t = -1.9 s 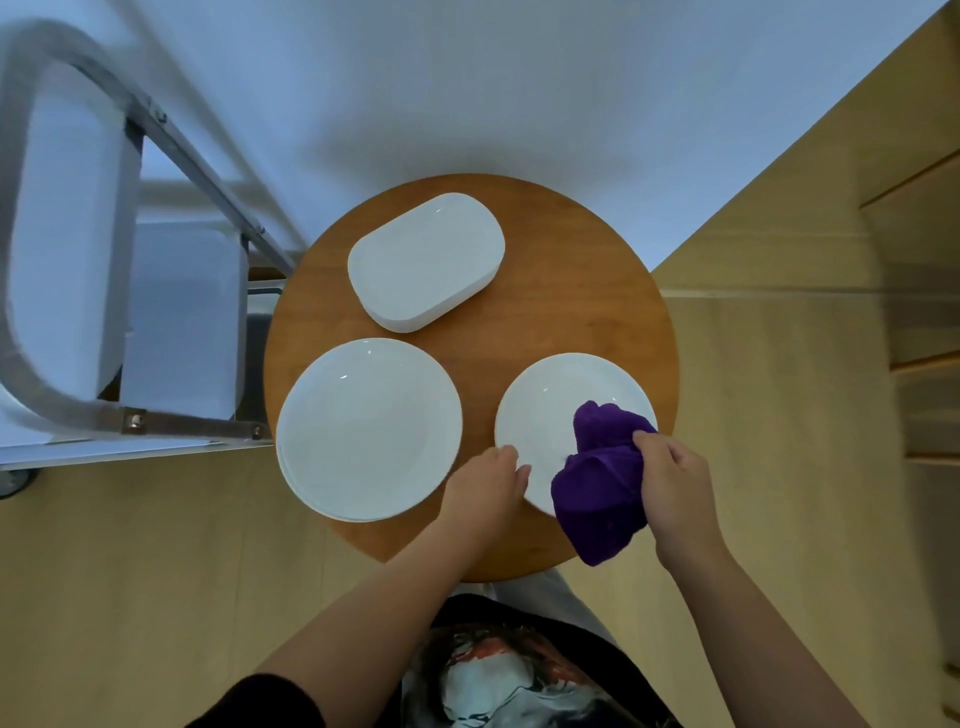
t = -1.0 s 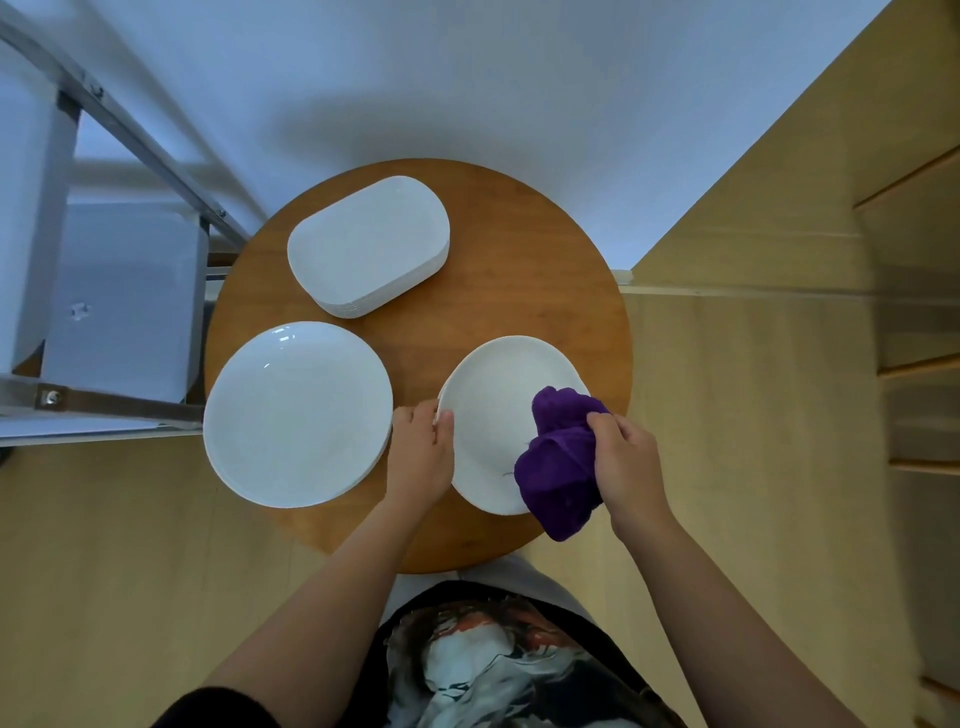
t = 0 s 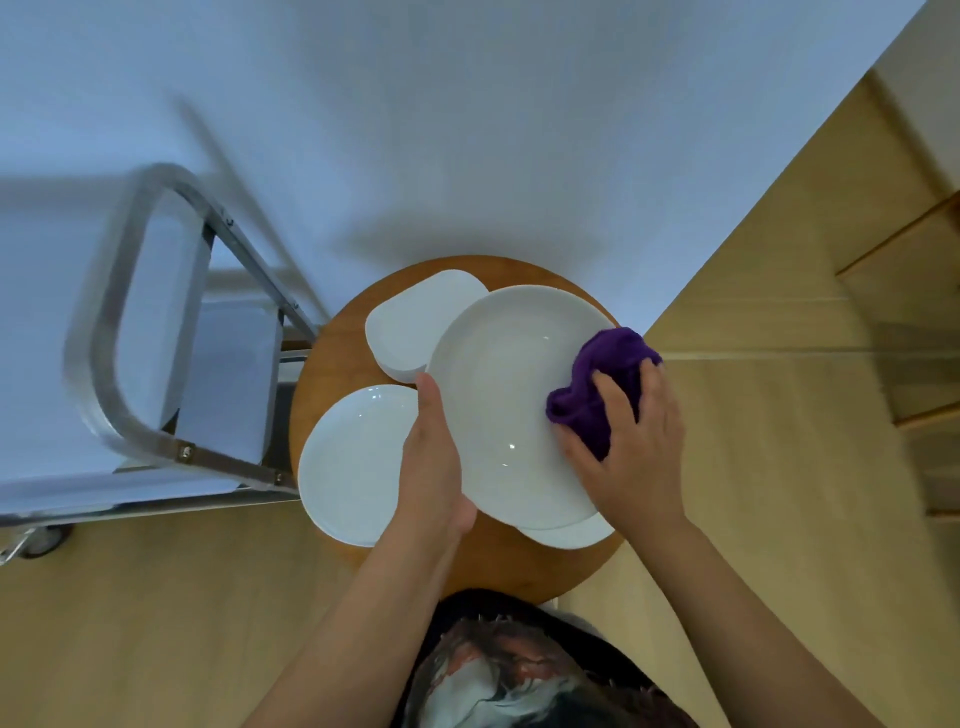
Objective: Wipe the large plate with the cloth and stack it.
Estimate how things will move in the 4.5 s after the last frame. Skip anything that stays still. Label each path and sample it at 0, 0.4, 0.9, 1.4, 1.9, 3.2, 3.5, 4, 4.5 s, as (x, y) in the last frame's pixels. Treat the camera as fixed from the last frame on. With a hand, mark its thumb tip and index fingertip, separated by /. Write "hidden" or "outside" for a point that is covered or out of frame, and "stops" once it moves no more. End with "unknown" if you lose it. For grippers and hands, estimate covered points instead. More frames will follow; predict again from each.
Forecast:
purple cloth: (603, 384) (541, 386) (450, 460) (532, 447) (458, 460) (410, 448) (450, 457) (563, 462) (616, 336)
large round white plate: (528, 407) (530, 468) (457, 420) (402, 428) (505, 469) (419, 369) (417, 376) (443, 391) (387, 417)
left hand: (436, 366)/(466, 371) (419, 384)/(468, 382) (348, 348)/(412, 371) (285, 332)/(359, 337) (355, 344)/(438, 367) (276, 309)/(343, 331) (266, 277)/(342, 288) (304, 329)/(378, 341) (336, 300)/(358, 386)
right hand: (564, 420)/(601, 377) (471, 362)/(518, 296) (410, 430)/(371, 437) (543, 409)/(549, 440) (390, 516)/(360, 426) (393, 527)/(393, 435) (453, 478)/(452, 445) (541, 397)/(533, 353) (618, 316)/(586, 301)

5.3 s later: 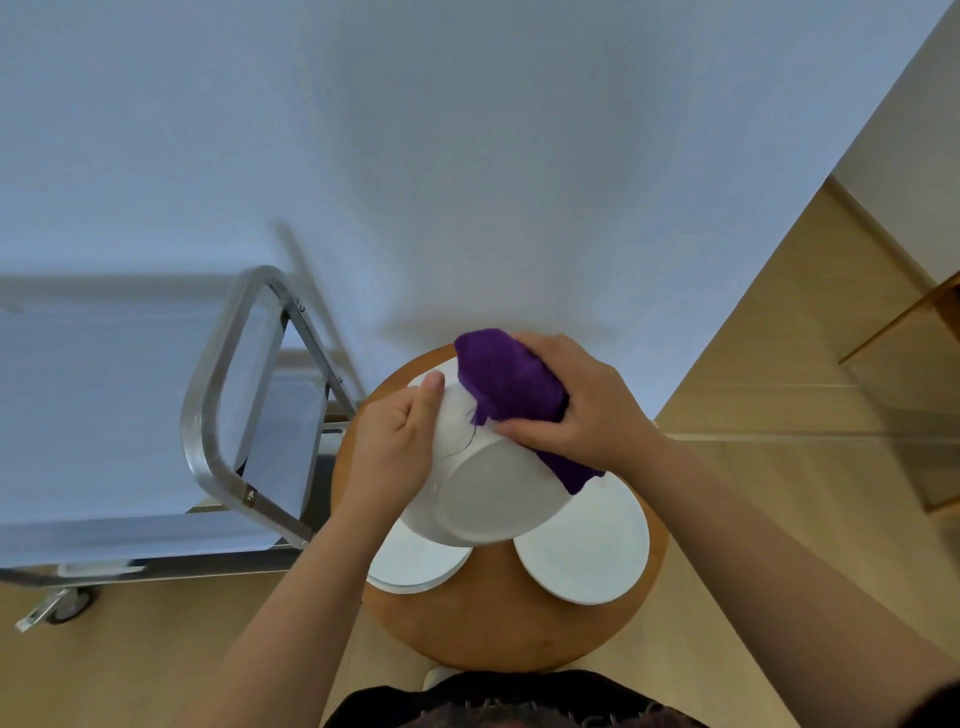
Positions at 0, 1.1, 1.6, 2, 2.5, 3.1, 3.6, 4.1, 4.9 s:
purple cloth: (518, 393) (637, 402) (601, 410) (560, 437) (519, 403) (479, 427) (548, 480) (533, 499) (533, 535)
large round white plate: (492, 458) (526, 417) (503, 419) (510, 408) (483, 419) (431, 416) (399, 390) (467, 428) (433, 514)
left hand: (430, 366)/(431, 438) (373, 364)/(472, 385) (431, 354)/(468, 351) (487, 371)/(502, 381) (466, 372)/(488, 373) (393, 387)/(437, 398) (331, 360)/(373, 351) (514, 486)/(514, 435) (367, 527)/(366, 511)
right hand: (491, 420)/(497, 332) (605, 358)/(614, 343) (586, 373)/(588, 358) (552, 436)/(553, 417) (503, 389)/(507, 338) (464, 470)/(460, 441) (543, 457)/(541, 447) (492, 414)/(505, 420) (506, 502)/(518, 480)

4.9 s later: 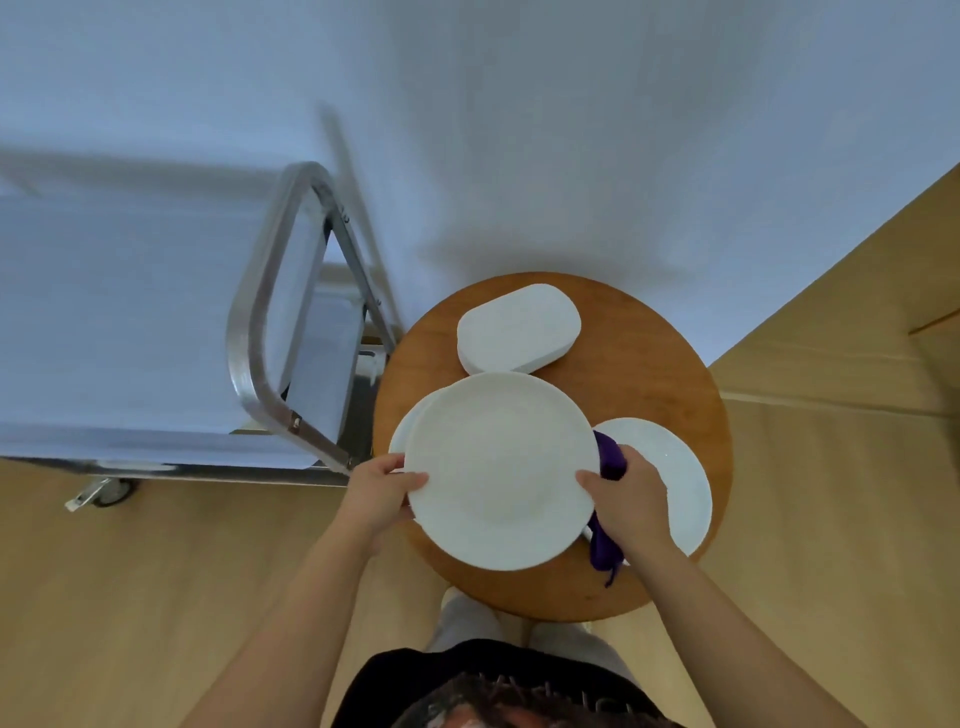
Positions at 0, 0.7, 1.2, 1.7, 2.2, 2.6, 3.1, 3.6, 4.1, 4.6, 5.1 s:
purple cloth: (607, 503) (540, 431) (552, 433) (659, 477) (663, 478) (679, 479) (680, 440) (611, 427) (632, 522) (636, 420) (640, 476)
large round white plate: (501, 470) (463, 454) stops
large round white plate: (639, 491) (639, 491) (639, 491) (639, 491) (637, 485) (646, 485) (665, 459) (652, 444) (632, 442) (639, 462) (626, 446)
left hand: (426, 474)/(425, 457) (402, 463)/(388, 450) (451, 460)/(426, 427) (585, 492)/(565, 494) (573, 478)/(571, 488) (588, 439)/(598, 457) (597, 432)/(620, 428) (576, 410)/(583, 410) (559, 411)/(572, 411) (576, 410)/(588, 416) (542, 417)/(559, 415)
right hand: (580, 464)/(594, 441) (526, 438)/(546, 414) (539, 433)/(559, 417) (659, 458)/(667, 457) (663, 463)/(668, 458) (698, 455)/(691, 455) (646, 446)/(699, 418) (601, 448)/(591, 405) (644, 529)/(620, 515) (645, 443)/(626, 419) (642, 507)/(631, 459)

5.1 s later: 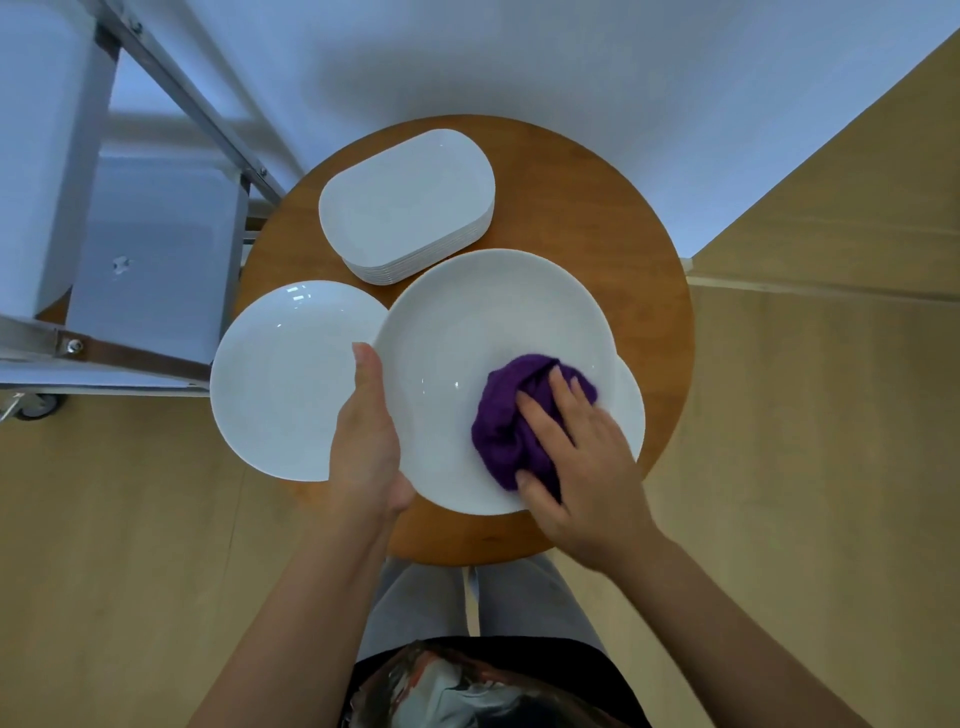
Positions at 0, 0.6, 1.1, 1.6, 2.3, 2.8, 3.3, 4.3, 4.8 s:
purple cloth: (525, 419) (525, 463) (533, 483) (474, 458) (521, 417) (429, 466) (538, 499) (537, 523) (559, 403)
large round white plate: (495, 381) (486, 389) (443, 442) (474, 382) (469, 481) (441, 376) (413, 338) (460, 374) (333, 354)
left hand: (365, 341)/(407, 335) (367, 301)/(390, 319) (379, 301)/(393, 330) (363, 344)/(379, 339) (404, 370)/(432, 366) (349, 333)/(365, 320) (326, 305)/(328, 275) (318, 324)/(367, 344) (253, 287)/(317, 294)
right hand: (518, 464)/(520, 393) (515, 500)/(516, 457) (533, 492)/(518, 471) (472, 502)/(470, 443) (598, 479)/(501, 392) (425, 539)/(431, 414) (518, 458)/(538, 483) (537, 459)/(532, 401) (526, 400)/(540, 342)

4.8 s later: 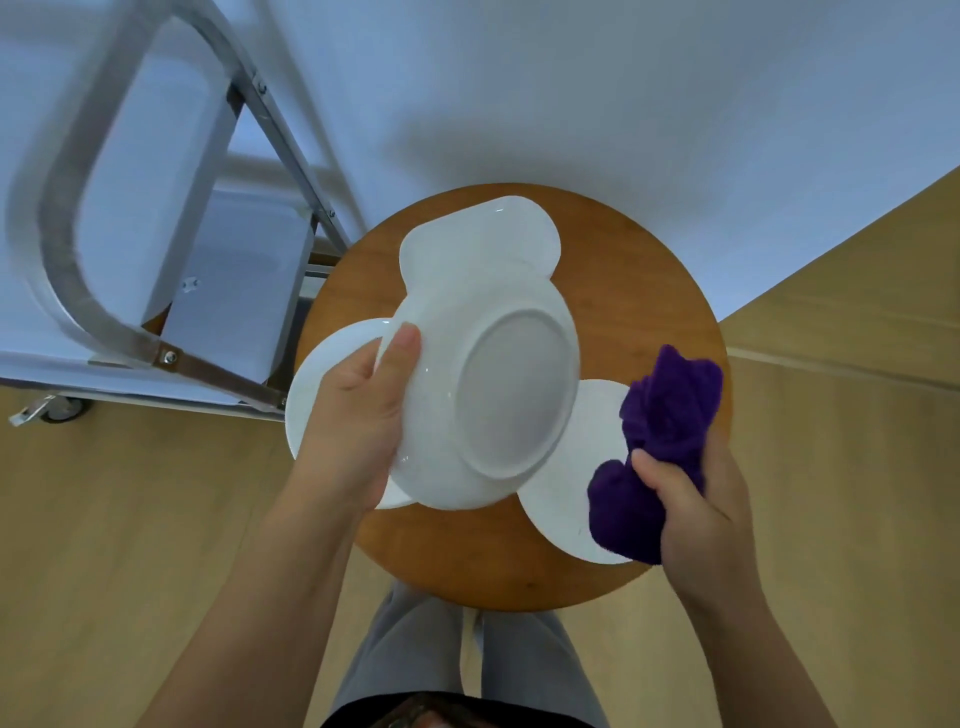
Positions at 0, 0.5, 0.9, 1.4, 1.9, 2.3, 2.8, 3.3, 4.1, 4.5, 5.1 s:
purple cloth: (657, 450) (521, 419) (568, 429) (597, 442) (560, 443) (523, 459) (559, 501) (588, 545) (494, 480) (495, 477) (653, 515)
large round white plate: (480, 387) (457, 440) (464, 381) (479, 392) (463, 382) (483, 342) (509, 391) (497, 408) (383, 403) (376, 409) (373, 407)
left hand: (408, 323)/(454, 334) (464, 361)/(486, 388) (387, 294)/(432, 317) (387, 329)/(435, 324) (420, 354)/(430, 333) (490, 399)/(504, 379) (513, 506)/(533, 426) (400, 400)/(361, 336) (290, 427)/(290, 431) (291, 430)/(274, 425) (532, 465)/(512, 481)
right hand: (623, 445)/(643, 393) (474, 449)/(486, 307) (536, 400)/(569, 308) (554, 395)/(561, 369) (550, 394)/(547, 390) (528, 413)/(521, 403) (592, 401)/(540, 387) (565, 459)/(560, 441) (469, 415)/(486, 415) (460, 415)/(479, 421) (665, 467)/(666, 470)

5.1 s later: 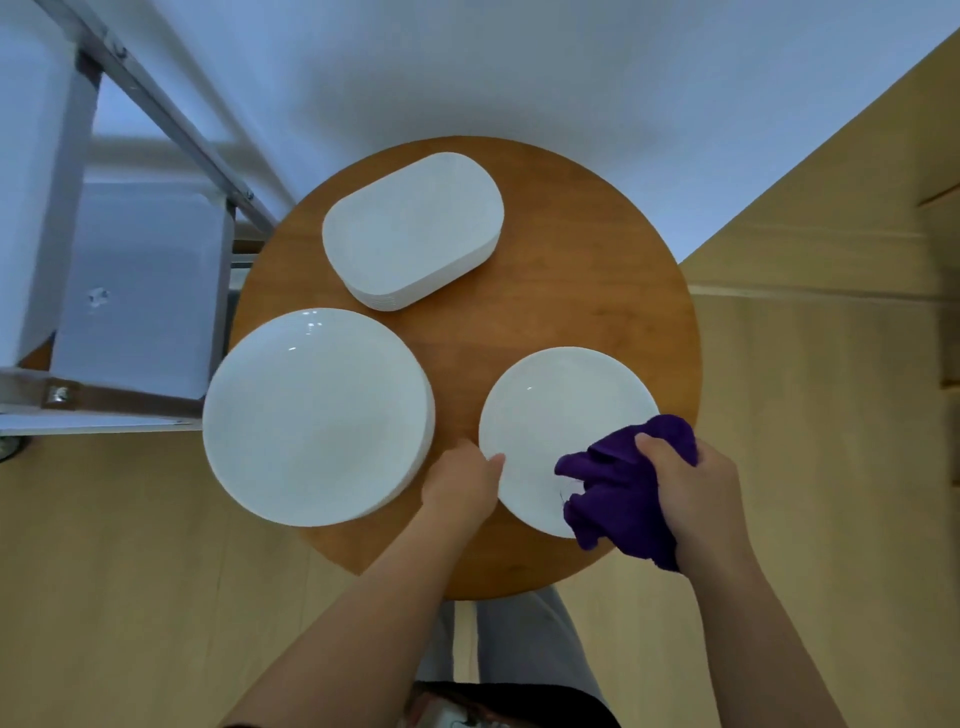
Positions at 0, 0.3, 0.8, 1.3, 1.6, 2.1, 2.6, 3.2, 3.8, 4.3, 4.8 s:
purple cloth: (627, 489) (644, 485) (644, 475) (622, 437) (599, 388) (505, 427) (552, 478) (489, 424) (581, 374) (499, 473) (535, 538)
large round white plate: (570, 440) (570, 440) (574, 436) (599, 442) (602, 435) (555, 412) (480, 409) (535, 461) (464, 411) (476, 390) (462, 390)
left hand: (500, 447)/(482, 465) (492, 445)/(482, 475) (508, 407)/(516, 415) (506, 420)/(547, 416) (513, 395)/(544, 391) (455, 373)/(486, 374) (367, 363)/(387, 357) (401, 388)/(448, 406) (343, 380)/(374, 360) (357, 354)/(396, 362) (326, 336)/(358, 345)
right hand: (635, 436)/(636, 440) (650, 431)/(653, 428) (666, 416)/(668, 420) (591, 423)/(648, 391) (571, 382)/(582, 336) (487, 511)/(447, 423) (530, 520)/(511, 471) (421, 495)/(409, 406) (527, 374)/(560, 324) (448, 486)/(440, 447) (532, 554)/(532, 544)

